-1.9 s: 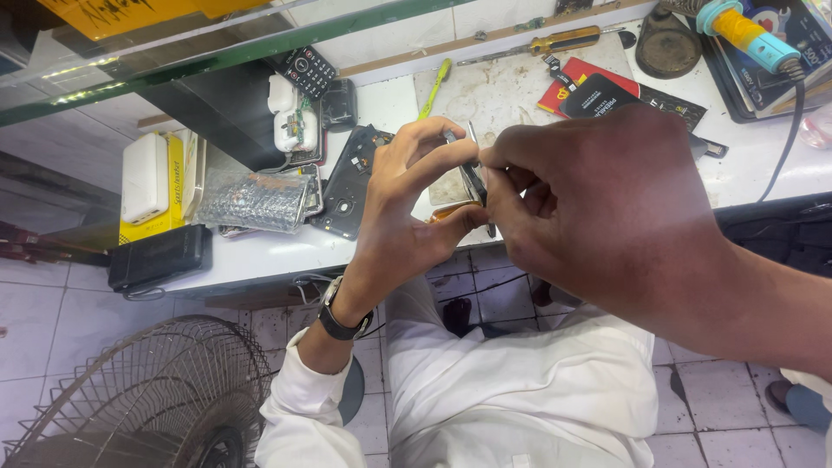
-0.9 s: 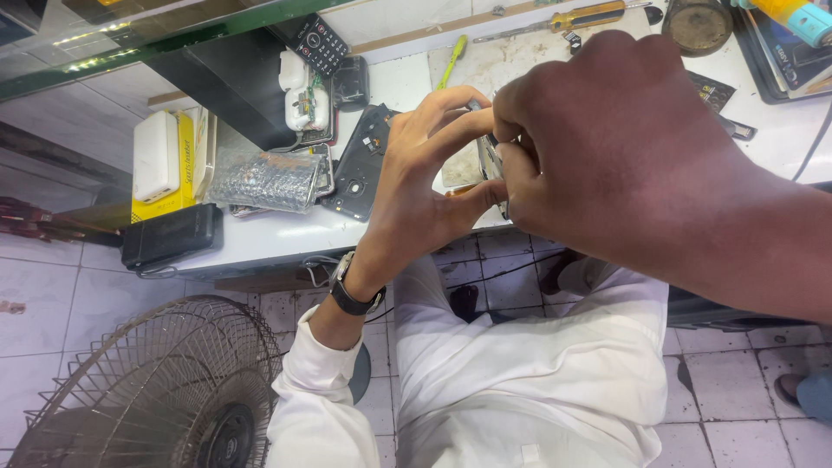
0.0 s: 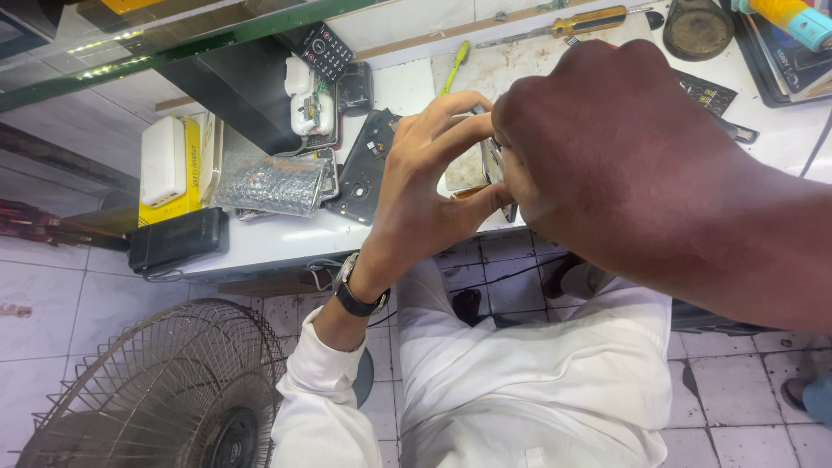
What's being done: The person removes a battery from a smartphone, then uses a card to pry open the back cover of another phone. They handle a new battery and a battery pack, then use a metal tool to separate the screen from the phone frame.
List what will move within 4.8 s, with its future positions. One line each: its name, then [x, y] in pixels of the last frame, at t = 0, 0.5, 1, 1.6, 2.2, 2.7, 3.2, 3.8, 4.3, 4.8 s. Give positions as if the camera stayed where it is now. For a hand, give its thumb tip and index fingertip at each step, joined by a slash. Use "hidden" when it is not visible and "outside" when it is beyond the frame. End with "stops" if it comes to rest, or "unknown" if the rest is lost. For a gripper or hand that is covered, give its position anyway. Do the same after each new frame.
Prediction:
black smartphone frame: [493, 160] [490, 158] hidden hidden [479, 150] [474, 159] [471, 160] [477, 160] [478, 161] [469, 163]
silver-backed phone screen with orange flex cable: [503, 172] [503, 171] hidden hidden [491, 140] [486, 157] [483, 158] [491, 166] [497, 167] [489, 169]
left hand: [518, 195]/[508, 128] [516, 201]/[504, 129] [505, 192]/[508, 122] [511, 191]/[507, 127] [501, 194]/[485, 128] [493, 206]/[478, 137] [483, 203]/[476, 138] [496, 202]/[486, 144] [495, 208]/[490, 153] [483, 213]/[485, 174]
right hand: [533, 187]/[563, 177] [541, 188]/[555, 168] [532, 172]/[532, 160] [486, 193]/[501, 110] [525, 225]/[491, 152] [520, 228]/[508, 183] [508, 224]/[502, 188] [536, 220]/[542, 202] [540, 219]/[550, 199] [535, 226]/[536, 206]

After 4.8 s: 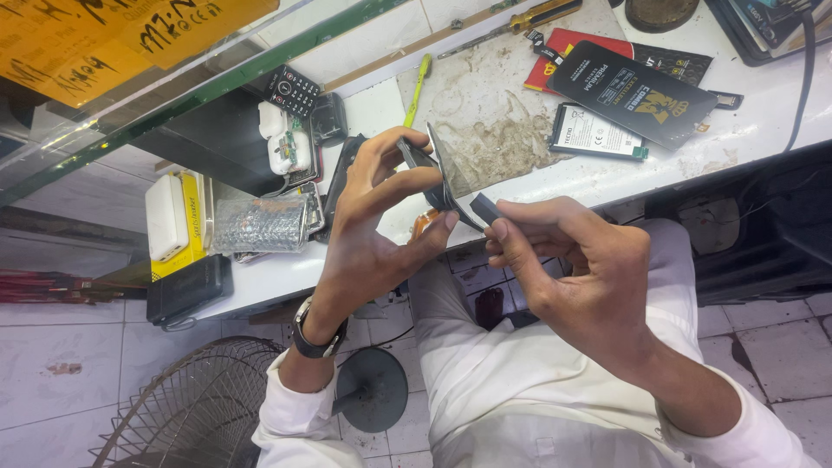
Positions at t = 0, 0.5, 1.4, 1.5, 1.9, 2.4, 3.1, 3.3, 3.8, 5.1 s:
silver-backed phone screen with orange flex cable: [449, 179] [448, 176] [447, 175] [444, 173] [447, 172] [452, 173] [455, 175] [456, 174] [442, 181] [466, 164]
flat dark metal pry tool: [487, 211] [462, 213] hidden hidden hidden hidden [476, 225] [470, 221] hidden [540, 216]
left hand: [451, 223]/[444, 185] [450, 228]/[444, 185] [451, 228]/[441, 184] [450, 229]/[439, 183] [453, 222]/[442, 181] [457, 226]/[448, 181] [457, 231]/[451, 186] [459, 233]/[453, 188] [411, 184]/[426, 158] [474, 206]/[456, 163]
right hand: [501, 231]/[500, 210] [480, 235]/[478, 218] [487, 261]/[463, 217] [483, 264]/[475, 242] [476, 242]/[468, 223] [492, 246]/[477, 218] [493, 245]/[495, 230] [485, 243]/[479, 220] [468, 249]/[466, 229] [546, 231]/[550, 215]

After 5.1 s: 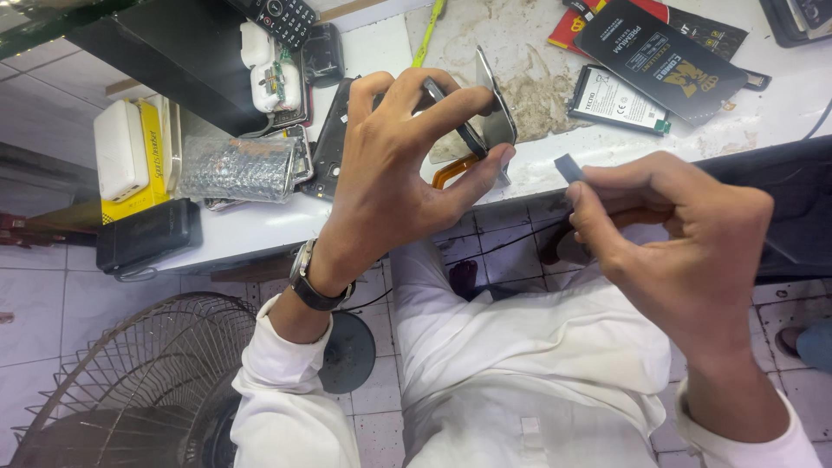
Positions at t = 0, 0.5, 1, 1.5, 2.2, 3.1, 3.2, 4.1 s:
black smartphone frame: [455, 118] [460, 117] [458, 117] [464, 115] [462, 113] [455, 108] [456, 111] [382, 149]
silver-backed phone screen with orange flex cable: [494, 107] [498, 106] [503, 104] [506, 99] [512, 103] [572, 113] stops
flat dark metal pry tool: [571, 173] [520, 192] hidden hidden [543, 179] [561, 194] [564, 170] [628, 138]
left hand: [496, 158]/[484, 104] [498, 156]/[488, 100] [503, 152]/[494, 94] [502, 148]/[496, 94] [504, 140]/[506, 89] [500, 144]/[517, 72] [501, 143]/[515, 72] [417, 177]/[371, 74]
right hand: [576, 190]/[582, 173] [514, 186]/[524, 180] [514, 202]/[515, 193] [517, 192]/[521, 186] [552, 198]/[558, 178] [546, 182]/[547, 174] [565, 184]/[571, 169] [639, 153]/[646, 135]

